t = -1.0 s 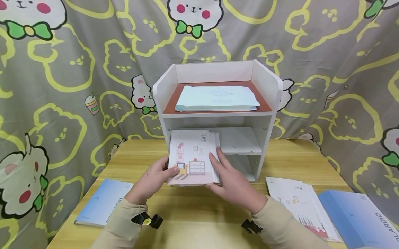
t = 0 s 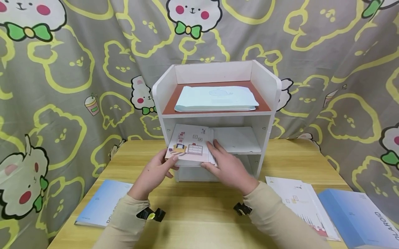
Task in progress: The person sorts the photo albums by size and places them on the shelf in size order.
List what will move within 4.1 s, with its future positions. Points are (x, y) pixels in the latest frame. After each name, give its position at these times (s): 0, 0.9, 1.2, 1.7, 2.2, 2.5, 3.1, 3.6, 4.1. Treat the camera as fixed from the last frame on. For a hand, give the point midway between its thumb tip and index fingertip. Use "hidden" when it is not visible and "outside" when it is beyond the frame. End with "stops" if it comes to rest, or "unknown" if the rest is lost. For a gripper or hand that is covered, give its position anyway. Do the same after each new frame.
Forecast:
white photo album stack with living room illustration: (191, 145) (191, 144) (190, 144) (191, 143) (192, 142) (192, 141) (191, 140) stops
left hand: (177, 152) (189, 170) (192, 176) (193, 176) (193, 175) (193, 174) (192, 171) stops
right hand: (203, 153) (216, 161) (213, 168) (210, 173) stops

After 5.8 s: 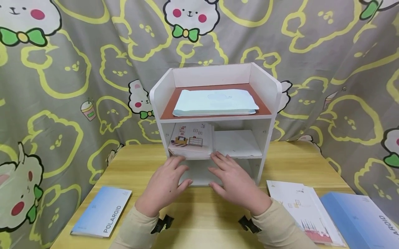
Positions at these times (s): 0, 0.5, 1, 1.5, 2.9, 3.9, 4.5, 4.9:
white photo album stack with tent illustration: (302, 211) (302, 211) (302, 211) (302, 211) (302, 211) (295, 211) (286, 214) (277, 213)
left hand: (189, 177) (190, 177) (196, 177) (209, 184) (250, 197) (268, 203) (272, 211) (266, 215)
right hand: (210, 177) (208, 177) (208, 177) (219, 183) (288, 192) (303, 201) (294, 208) (287, 210)

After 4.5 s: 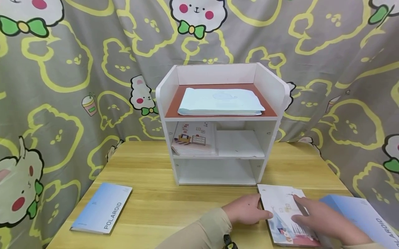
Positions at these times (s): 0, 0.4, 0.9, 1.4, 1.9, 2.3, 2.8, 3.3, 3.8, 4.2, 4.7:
white photo album stack with tent illustration: (289, 215) (281, 215) (273, 215) (262, 214) (252, 213) (245, 213) (240, 213) (242, 213) (242, 211) (241, 208) (243, 200)
left hand: (274, 211) (268, 215) (256, 214) (243, 213) (233, 213) (223, 211) (217, 208) (221, 214) (223, 217) (220, 215) (221, 210)
right hand: (295, 209) (287, 211) (280, 212) (269, 212) (258, 211) (249, 209) (245, 208) (264, 199) (267, 203) (258, 207) (255, 209)

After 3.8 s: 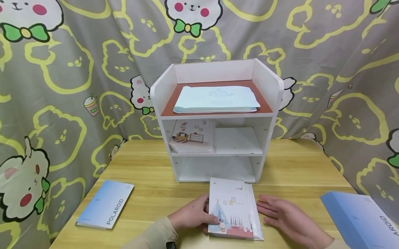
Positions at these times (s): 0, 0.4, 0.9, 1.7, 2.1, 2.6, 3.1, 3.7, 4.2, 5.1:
white photo album stack with tent illustration: (234, 208) (233, 205) (234, 198) (236, 181) (238, 169) (237, 161) (236, 156) (234, 150) (233, 146) (235, 144)
left hand: (220, 214) (218, 212) (218, 207) (218, 191) (221, 180) (220, 174) (220, 170) (218, 162) (216, 153) (212, 158)
right hand: (265, 200) (255, 205) (252, 206) (257, 193) (257, 182) (252, 178) (250, 174) (247, 165) (246, 159) (259, 160)

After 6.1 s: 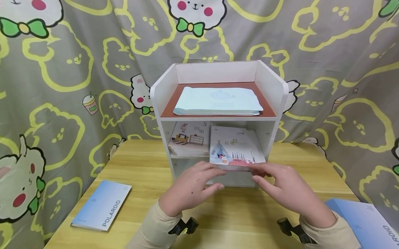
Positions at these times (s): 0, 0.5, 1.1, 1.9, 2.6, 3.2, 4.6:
white photo album stack with tent illustration: (236, 147) (236, 146) (236, 144) (235, 141) stops
right hand: (251, 176) (250, 175) (250, 174) (248, 171) (247, 169) (246, 168) (243, 171)

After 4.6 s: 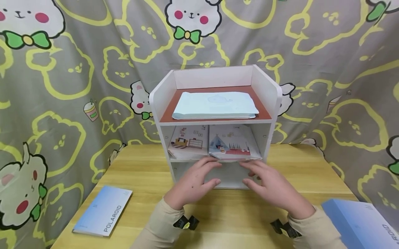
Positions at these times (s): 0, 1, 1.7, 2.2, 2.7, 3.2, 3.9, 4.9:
blue Polaroid photo album: (104, 210) (104, 210) (104, 210) (105, 211) (106, 211) (111, 211) (127, 214) (145, 215)
left hand: (222, 173) (175, 191) (130, 197) (102, 203) (103, 203) (109, 202) (125, 205) (144, 206)
right hand: (241, 173) (223, 189) (177, 205) (160, 215) (145, 222) (141, 218) (144, 218) (161, 223)

